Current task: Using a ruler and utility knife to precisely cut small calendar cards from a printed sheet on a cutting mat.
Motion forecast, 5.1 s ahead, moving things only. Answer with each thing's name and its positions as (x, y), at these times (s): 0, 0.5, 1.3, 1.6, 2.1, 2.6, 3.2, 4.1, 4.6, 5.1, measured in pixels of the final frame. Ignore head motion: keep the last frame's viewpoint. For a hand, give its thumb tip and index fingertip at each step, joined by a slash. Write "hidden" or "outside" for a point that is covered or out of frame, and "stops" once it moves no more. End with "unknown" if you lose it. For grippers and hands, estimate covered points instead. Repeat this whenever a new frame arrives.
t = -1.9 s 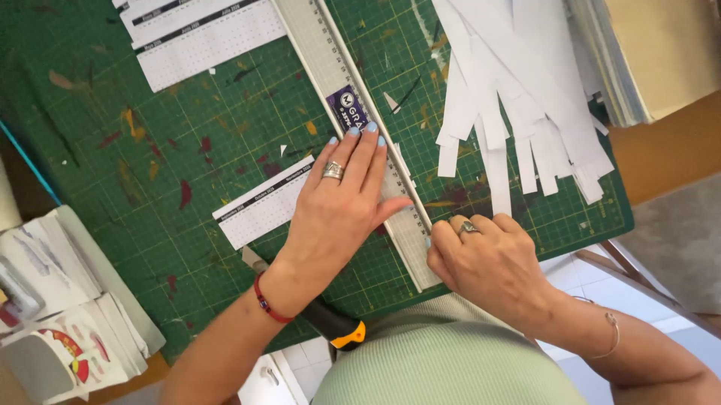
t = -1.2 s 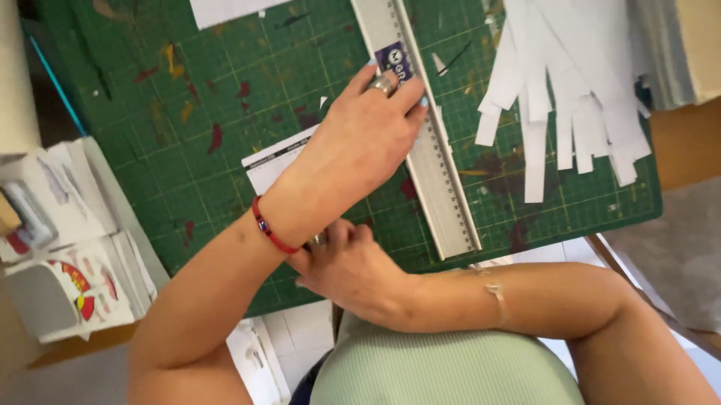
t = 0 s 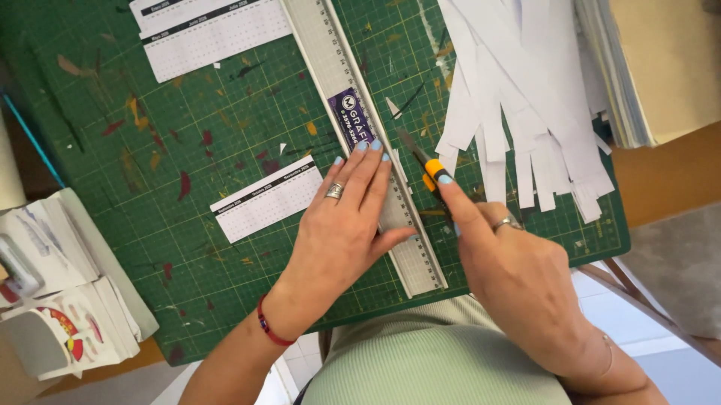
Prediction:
black and orange utility knife: (453, 196) (432, 212) (438, 229) (441, 234) (446, 242) (454, 255) (477, 253) (435, 226) (443, 235) (447, 239)
left hand: (417, 231)/(386, 163) (411, 226)/(383, 160) (383, 202)/(381, 181) (409, 219)/(376, 192) (367, 202)/(376, 200) (405, 213)/(376, 191) (418, 224)/(370, 174) (406, 211)/(376, 178) (413, 222)/(373, 172) (421, 218)/(373, 178)
right hand: (470, 232)/(450, 186) (469, 247)/(428, 199) (484, 270)/(431, 220) (480, 275)/(433, 225) (489, 282)/(438, 234) (500, 296)/(449, 248) (514, 292)/(477, 244) (472, 267)/(423, 216) (485, 276)/(433, 224) (489, 282)/(438, 229)

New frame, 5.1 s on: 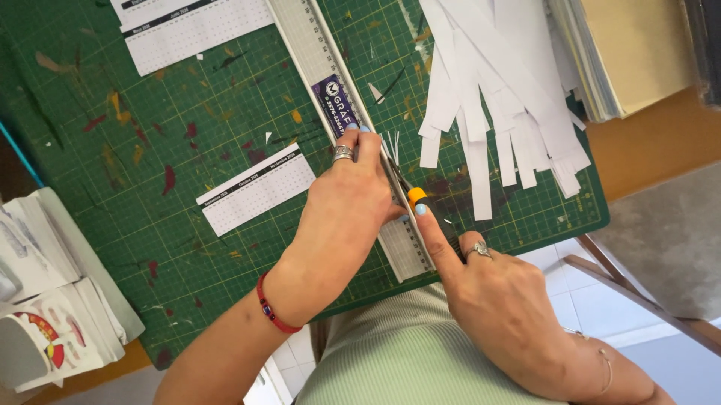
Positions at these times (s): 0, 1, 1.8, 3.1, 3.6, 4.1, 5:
metal ruler with purple sticker: (332, 91) (333, 90) (333, 91) (324, 98) (324, 98) (323, 97) (171, 133)
black and orange utility knife: (435, 223) (449, 246) (463, 224) (427, 244) (328, 224) (254, 262) (254, 262)
left hand: (409, 206)/(360, 167) (405, 210)/(359, 161) (401, 217)/(363, 141) (225, 171)/(241, 141) (203, 196)/(211, 170) (226, 205)/(229, 182) (216, 221)/(224, 206)
right hand: (478, 264)/(426, 213) (493, 278)/(438, 234) (492, 243)/(459, 203) (570, 206)/(550, 177) (502, 189)/(489, 149) (409, 193)/(435, 212) (388, 171)/(371, 152)

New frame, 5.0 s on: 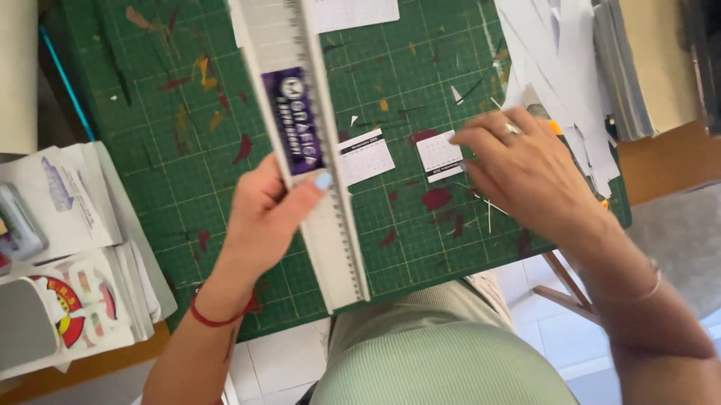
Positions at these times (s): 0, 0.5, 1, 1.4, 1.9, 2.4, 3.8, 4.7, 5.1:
metal ruler with purple sticker: (292, 96) (272, 97) (275, 99) (276, 99) (270, 99) (262, 96) (285, 112) (328, 118) (331, 119)
small stack of cut calendar cards: (440, 156) (440, 159) (444, 159) (442, 158) (444, 137) (445, 28) (448, 35) stops
left hand: (321, 184)/(327, 172) (303, 178)/(305, 177) (305, 179)/(306, 181) (306, 180)/(308, 176) (298, 182)/(300, 178) (293, 175)/(299, 171) (318, 184)/(318, 175) (258, 198)/(252, 197) (270, 215)/(273, 198)
right hand: (470, 160)/(459, 141) (448, 166)/(435, 134) (451, 160)/(437, 141) (448, 164)/(429, 135) (454, 135)/(439, 121) (460, 22)/(453, 9) (366, 260)/(377, 249) (402, 247)/(417, 247) (406, 247)/(417, 246)

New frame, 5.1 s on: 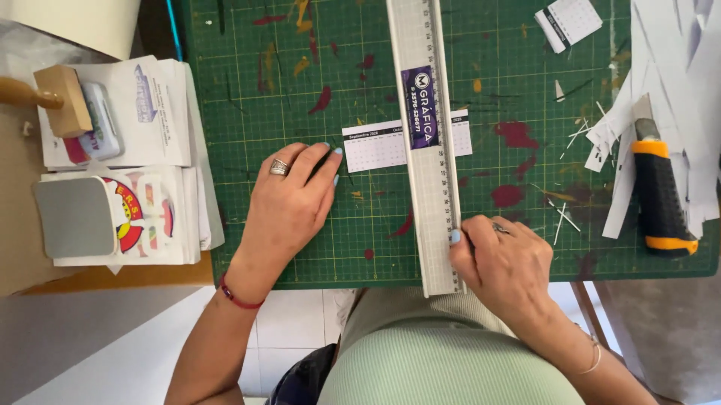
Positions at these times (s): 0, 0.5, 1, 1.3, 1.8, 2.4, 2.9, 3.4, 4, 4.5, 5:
metal ruler with purple sticker: (421, 88) (426, 85) (406, 97) (398, 100) (403, 101) (394, 103) (394, 102) (396, 101) (395, 102) (405, 107) (403, 99)
left hand: (330, 174)/(338, 157) (326, 172)/(341, 153) (343, 168)/(353, 149) (364, 163)/(372, 150) (375, 166)/(372, 154) (375, 164)/(373, 154) (375, 164)/(373, 154) (376, 163)/(372, 154) (375, 162)/(373, 154) (377, 163)/(373, 156) (382, 170)/(378, 154)
right hand: (459, 238)/(470, 240) (461, 238)/(476, 241) (446, 235)/(462, 243) (439, 235)/(455, 248) (440, 234)/(456, 248) (434, 238)/(451, 253) (435, 238)/(451, 253) (435, 239)/(451, 252) (433, 238)/(452, 252) (439, 237)/(457, 251) (439, 235)/(455, 250)

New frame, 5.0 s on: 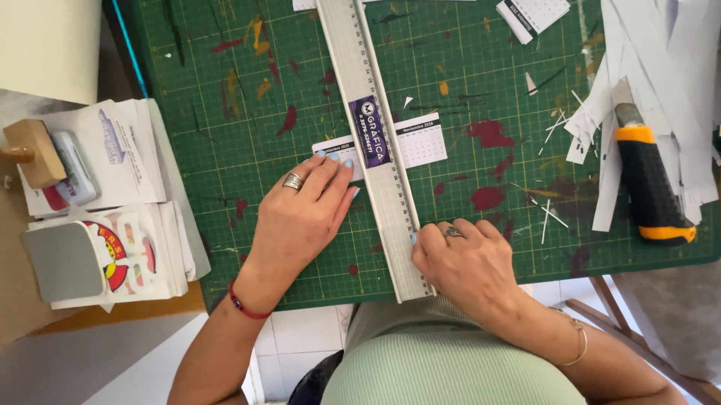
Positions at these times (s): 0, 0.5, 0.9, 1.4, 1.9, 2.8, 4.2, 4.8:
left hand: (354, 185)/(349, 170) (355, 183)/(349, 169) (353, 182)/(349, 170) (358, 184)/(351, 171) (356, 184)/(353, 169) (347, 169)/(351, 170) (346, 177)/(355, 169) (344, 176)/(355, 168)
right hand: (422, 243)/(441, 257) (422, 233)/(438, 252) (423, 227)/(441, 250) (414, 226)/(435, 245) (413, 230)/(431, 245) (433, 164)/(416, 120) (437, 162)/(424, 111) (498, 140)/(460, 133)

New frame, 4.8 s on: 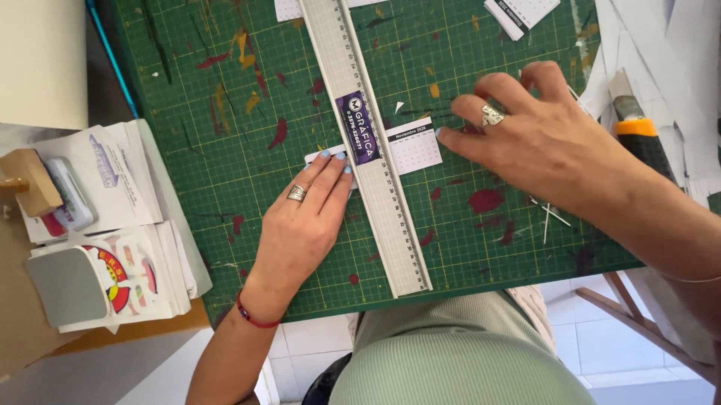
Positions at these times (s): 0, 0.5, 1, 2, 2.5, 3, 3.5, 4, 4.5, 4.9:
left hand: (339, 185)/(350, 176) (341, 184)/(348, 174) (340, 184)/(349, 175) (340, 184)/(349, 175) (342, 186)/(349, 176) (346, 186)/(350, 174) (345, 185)/(351, 175) (346, 192)/(351, 173) (361, 175)/(351, 173) (379, 190)/(374, 156)
right hand: (495, 138)/(455, 134) (503, 140)/(451, 131) (494, 137)/(456, 133) (494, 147)/(460, 144) (490, 212)/(456, 172) (414, 225)/(431, 253) (415, 226)/(431, 252) (423, 227)/(391, 203) (430, 237)/(392, 204) (429, 237)/(394, 206)

